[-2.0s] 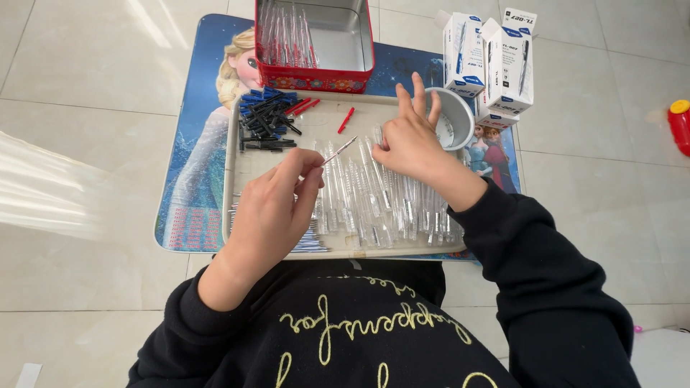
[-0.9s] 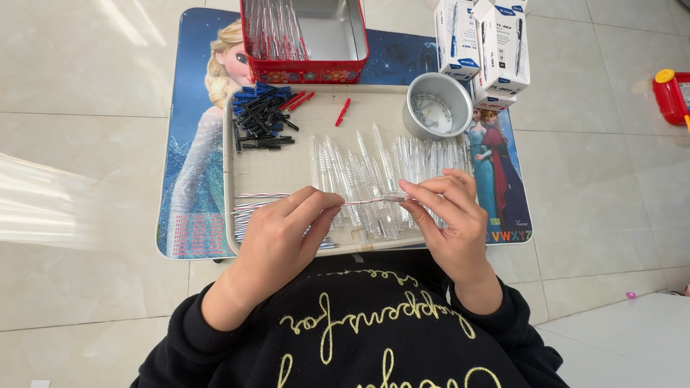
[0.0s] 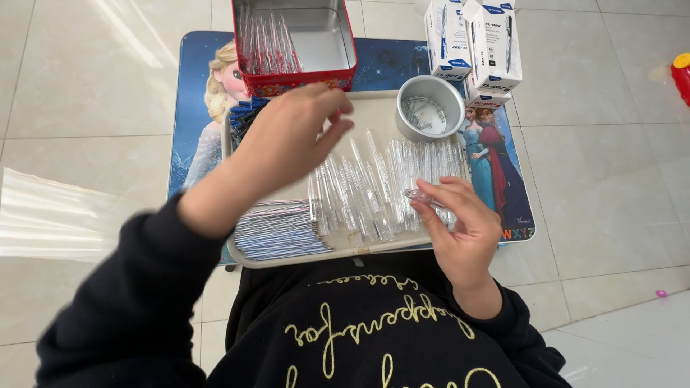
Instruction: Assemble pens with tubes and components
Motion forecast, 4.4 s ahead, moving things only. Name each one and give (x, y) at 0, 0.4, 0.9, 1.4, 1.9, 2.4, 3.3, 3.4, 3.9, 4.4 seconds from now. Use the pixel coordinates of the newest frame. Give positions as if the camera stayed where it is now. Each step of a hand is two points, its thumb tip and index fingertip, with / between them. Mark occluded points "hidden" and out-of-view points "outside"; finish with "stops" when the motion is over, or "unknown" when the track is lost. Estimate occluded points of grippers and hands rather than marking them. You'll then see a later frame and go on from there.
clear pen barrel: (426, 197) (412, 212) (404, 212) (389, 221) (386, 220) (382, 221) (381, 221) (381, 221) (281, 59) (247, 11)
red pen clip plunger: (334, 133) (354, 139) (376, 145) (336, 209) (338, 209) (350, 212) (365, 216) (365, 216) (272, 68) hidden
left hand: (348, 121)/(348, 116) (333, 97)/(338, 99) (362, 137)/(366, 134) (328, 212)/(328, 203) (330, 207)/(326, 205) (339, 206)/(335, 205) (356, 211)/(358, 208) (357, 211)/(357, 207) (279, 77)/(275, 70) (251, 44)/(252, 59)
right hand: (411, 203)/(422, 186) (403, 214)/(409, 199) (397, 215)/(405, 200) (377, 224)/(383, 209) (373, 224)/(378, 207) (372, 223)/(374, 208) (371, 224)/(371, 206) (371, 224)/(371, 206) (399, 201)/(417, 165) (413, 205)/(418, 178)

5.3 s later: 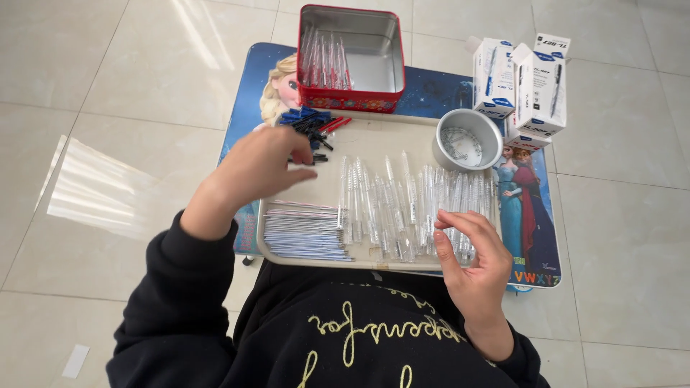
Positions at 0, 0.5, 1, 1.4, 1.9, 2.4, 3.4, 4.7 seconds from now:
red ink refill: hidden hidden hidden (299, 187) (296, 167) (295, 164) (320, 189) (399, 250)
left hand: (314, 173)/(303, 169) (298, 207)/(299, 200) (301, 205)/(296, 204) (265, 180)/(275, 181) (270, 177)/(270, 168) (258, 182)/(259, 174) (277, 205)/(278, 199) (358, 255)/(364, 256)
right hand: (437, 233)/(442, 215) (417, 234)/(417, 219) (464, 211)/(465, 202) (506, 162)/(507, 152) (429, 212)/(445, 219) (469, 193)/(470, 195) (469, 146)/(465, 151) (427, 251)/(425, 241)

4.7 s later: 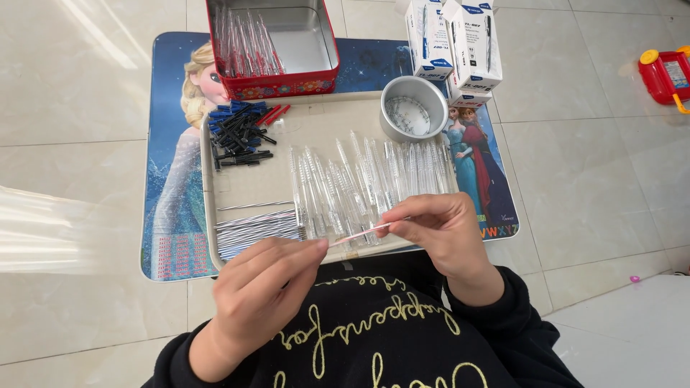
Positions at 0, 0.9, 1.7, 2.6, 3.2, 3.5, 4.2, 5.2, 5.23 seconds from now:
red ink refill: (358, 234) (337, 224) (360, 224) hidden hidden hidden hidden hidden hidden
clear pen barrel: hidden (383, 179) (427, 171) (414, 183) (422, 177) (420, 178) (426, 179) (420, 184) (419, 185)
red pen clip plunger: (278, 114) (278, 114) (278, 114) (278, 114) (278, 114) (278, 114) (308, 115) (335, 214) (336, 220)
left hand: (315, 250)/(321, 250) (309, 244)/(307, 237) (329, 253)/(331, 246) (297, 239)/(274, 177) (247, 197)/(248, 194) (247, 145)/(248, 139) (310, 113)/(288, 113) (342, 241)/(325, 242) (341, 241)/(325, 241)
right hand: (387, 227)/(383, 218) (370, 183)/(388, 192) (419, 178)/(407, 181) (433, 180)/(424, 179) (430, 175)/(419, 172) (429, 177)/(418, 173) (426, 180)/(416, 177) (413, 188)/(405, 184) (412, 188)/(404, 184)

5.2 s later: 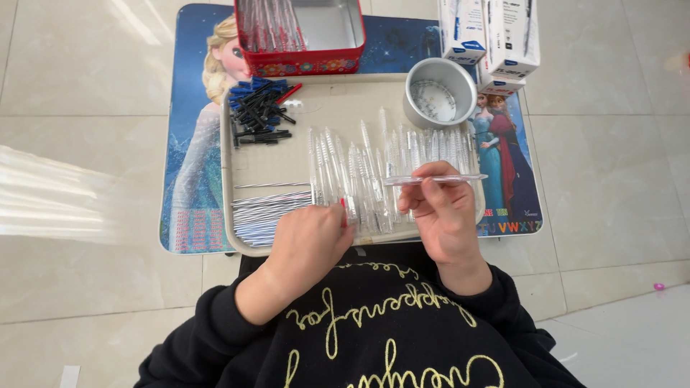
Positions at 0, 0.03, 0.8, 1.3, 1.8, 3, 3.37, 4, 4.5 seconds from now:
clear pen barrel: (434, 179) (433, 180) (422, 186) (423, 186) (423, 188) (422, 198) (291, 74) hidden hidden
red pen clip plunger: (343, 205) (344, 211) (351, 200) (354, 199) (356, 200) (375, 214) (288, 99) hidden hidden
left hand: (349, 232)/(332, 232) (348, 232)/(332, 231) (334, 211)/(345, 210) (328, 204)/(339, 207) (334, 210)/(336, 204) (355, 229)/(351, 220) (290, 100)/(277, 123) (247, 28)/(240, 41) (284, 184)/(286, 190)
right hand: (427, 182)/(418, 177) (425, 183)/(417, 178) (417, 188)/(406, 186) (419, 189)/(408, 187) (414, 192)/(405, 188) (399, 208)/(390, 204) (434, 249)/(428, 253) (453, 304)/(467, 330) (641, 315)/(669, 344)

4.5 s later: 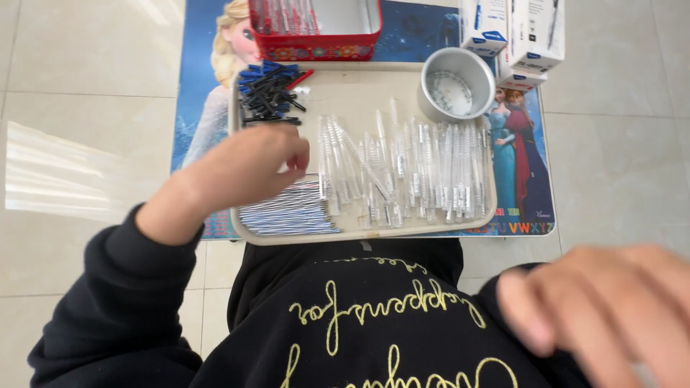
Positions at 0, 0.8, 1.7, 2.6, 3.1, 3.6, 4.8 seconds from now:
red ink refill: hidden hidden hidden hidden hidden (343, 182) (348, 201)
left hand: (294, 169)/(296, 175) (262, 175)/(281, 191) (278, 177)/(271, 185) (263, 181)/(272, 207) (300, 198)/(296, 202) (311, 200)/(313, 200) (342, 215)/(345, 200)
right hand: (677, 322)/outside (661, 189)/(638, 208) (649, 181)/(619, 205) (493, 80)/(489, 78) (452, 95)/(441, 98) (475, 67)/(459, 78) (376, 186)/(377, 155)

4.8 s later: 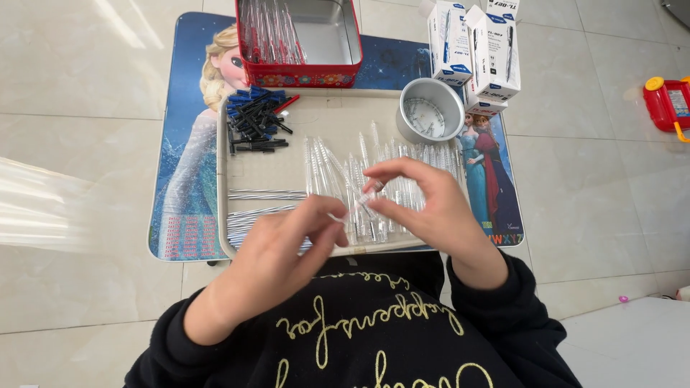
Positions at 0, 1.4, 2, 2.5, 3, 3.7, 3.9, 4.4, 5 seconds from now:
red ink refill: (343, 217) (370, 232) hidden hidden hidden hidden hidden hidden hidden
clear pen barrel: (341, 172) (454, 210) (445, 189) (453, 195) (461, 203) (453, 208) (448, 209) (449, 214) (459, 206)
red pen clip plunger: (287, 105) (287, 105) (294, 108) (298, 110) (432, 222) (411, 214) (395, 217) (412, 223) (434, 215)
left hand: (337, 230)/(340, 216) (342, 241)/(344, 238) (357, 156)/(368, 134) (281, 112)/(279, 105) (389, 230)/(382, 223) (357, 218)/(362, 230) (392, 254)/(391, 216) (388, 239)/(388, 225) (391, 225)/(390, 215)
right hand: (366, 203)/(366, 175) (423, 221)/(424, 216) (456, 199)/(455, 176) (453, 197)/(449, 188) (446, 209)/(446, 197) (417, 214)/(419, 203) (420, 216)/(420, 203) (416, 221)/(411, 211) (420, 224)/(408, 187)

